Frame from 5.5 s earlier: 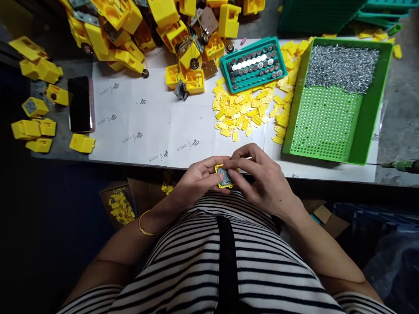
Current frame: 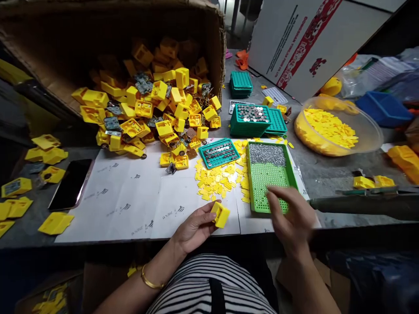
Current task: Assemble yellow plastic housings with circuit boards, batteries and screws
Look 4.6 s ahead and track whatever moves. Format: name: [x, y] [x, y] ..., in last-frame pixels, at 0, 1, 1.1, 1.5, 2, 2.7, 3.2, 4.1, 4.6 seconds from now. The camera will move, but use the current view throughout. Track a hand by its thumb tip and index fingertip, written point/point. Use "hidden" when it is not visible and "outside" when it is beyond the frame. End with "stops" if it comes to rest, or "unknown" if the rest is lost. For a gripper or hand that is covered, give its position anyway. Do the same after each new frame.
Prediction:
yellow plastic housing: [220, 215] [202, 208] [201, 206] [193, 189] [192, 191] [195, 191] [190, 185] [192, 195] [191, 192]
silver button battery: hidden [209, 163] [209, 163] [208, 164] [198, 186] [198, 188] [193, 182] hidden hidden
silver button battery: hidden hidden hidden hidden hidden [209, 153] [200, 171] [196, 192] hidden
left hand: [217, 214]/[220, 202] [201, 210]/[204, 195] [200, 207]/[202, 194] [192, 187]/[193, 181] [194, 189]/[196, 181] [191, 189]/[195, 181] [187, 182]/[192, 176] [191, 192]/[195, 185] [189, 192]/[194, 185]

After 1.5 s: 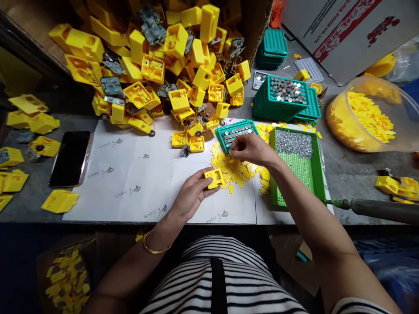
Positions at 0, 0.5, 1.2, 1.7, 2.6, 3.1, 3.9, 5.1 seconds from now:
yellow plastic housing: [214, 179] [214, 181] [216, 181] [211, 175] [213, 186] [213, 184] [210, 213] [207, 203]
silver button battery: [230, 151] [219, 176] [219, 178] [214, 171] hidden hidden hidden hidden
silver button battery: hidden hidden [232, 137] [223, 160] [218, 182] hidden hidden hidden
left hand: [214, 177]/[213, 169] [217, 180]/[216, 170] [212, 179]/[215, 169] [208, 171]/[212, 164] [214, 183]/[216, 175] [213, 183]/[215, 174] [213, 211]/[213, 201] [205, 198]/[215, 192]
right hand: [232, 156]/[231, 155] [225, 178]/[224, 180] [237, 139]/[232, 143] [225, 157]/[223, 158] [222, 183]/[220, 184] [217, 181]/[215, 174] [235, 201]/[233, 196] [223, 220]/[214, 208]

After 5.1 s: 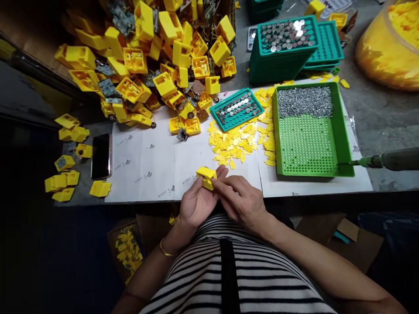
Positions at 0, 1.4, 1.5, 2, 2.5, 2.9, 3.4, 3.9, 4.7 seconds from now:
yellow plastic housing: [207, 178] [211, 181] [211, 184] [213, 185] [213, 180] [212, 183] [213, 185] stops
small yellow battery cover: hidden hidden hidden [232, 165] [242, 168] [236, 176] stops
left hand: [204, 173]/[214, 167] [207, 176]/[213, 170] [211, 180]/[213, 173] [217, 182]/[213, 178] [209, 178]/[215, 173] [210, 179]/[216, 173] [210, 181]/[215, 169] [210, 181]/[215, 170] [215, 185]/[215, 176]
right hand: [222, 192]/[212, 180] [238, 177]/[233, 173] [241, 171]/[237, 167] [233, 167]/[232, 165] [239, 173]/[239, 171] [230, 177]/[234, 175] [230, 179]/[232, 177] stops

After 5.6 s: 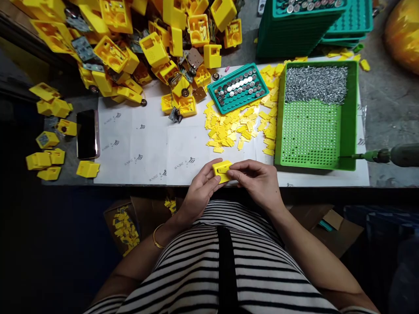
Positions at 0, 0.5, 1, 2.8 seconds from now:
yellow plastic housing: [222, 172] [221, 176] [254, 188] [278, 187]
small yellow battery cover: [224, 169] [222, 172] [253, 184] [277, 184]
left hand: [221, 174]/[221, 159] [224, 171]/[227, 167] [257, 181]/[257, 179] [286, 180]/[286, 180]

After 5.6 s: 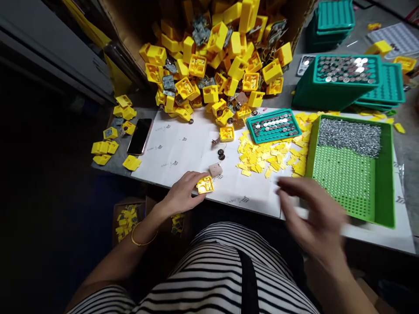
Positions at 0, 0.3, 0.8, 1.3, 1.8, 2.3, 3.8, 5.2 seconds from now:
yellow plastic housing: [205, 185] [204, 186] [203, 187] [214, 204] [219, 197] [222, 193] [228, 214] [228, 198]
small circuit board: [215, 170] [212, 170] [212, 170] [217, 186] [220, 175] hidden [242, 193] [238, 196]
small round black buzzer: [222, 157] [220, 157] [225, 168] [231, 180] [226, 190] hidden hidden [233, 202]
left hand: [204, 192]/[208, 173] [203, 196]/[203, 173] [210, 199]/[207, 179] [218, 211]/[222, 198] [213, 192]/[219, 183] [220, 193]/[224, 179] [236, 211]/[236, 205] [225, 192]/[231, 185]
right hand: [266, 186]/[259, 176] [223, 159]/[219, 156] [230, 175]/[228, 173] [234, 180]/[231, 178] [229, 191]/[228, 190] [228, 201]/[224, 199] [243, 192]/[242, 196] [241, 203]/[244, 190]

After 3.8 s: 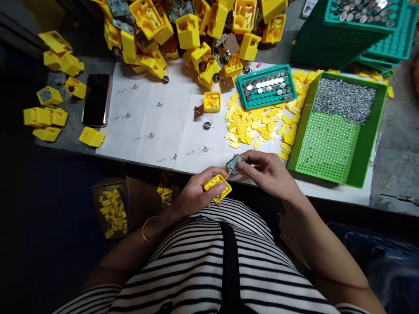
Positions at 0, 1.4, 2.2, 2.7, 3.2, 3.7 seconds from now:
yellow plastic housing: [218, 188] [219, 171] [223, 173] [222, 174] [225, 179] [227, 179]
small circuit board: [234, 164] [230, 167] [220, 190] [219, 194] [227, 184] [226, 181]
left hand: [227, 183]/[227, 177] [215, 165]/[222, 157] [222, 175]/[224, 163] [220, 178]/[224, 167] [219, 175]/[227, 164] [226, 179]/[229, 163]
right hand: [236, 163]/[233, 168] [233, 175]/[236, 161] [231, 193]/[222, 190] [227, 200]/[219, 194] [234, 186]/[231, 179] [235, 180]/[226, 173]

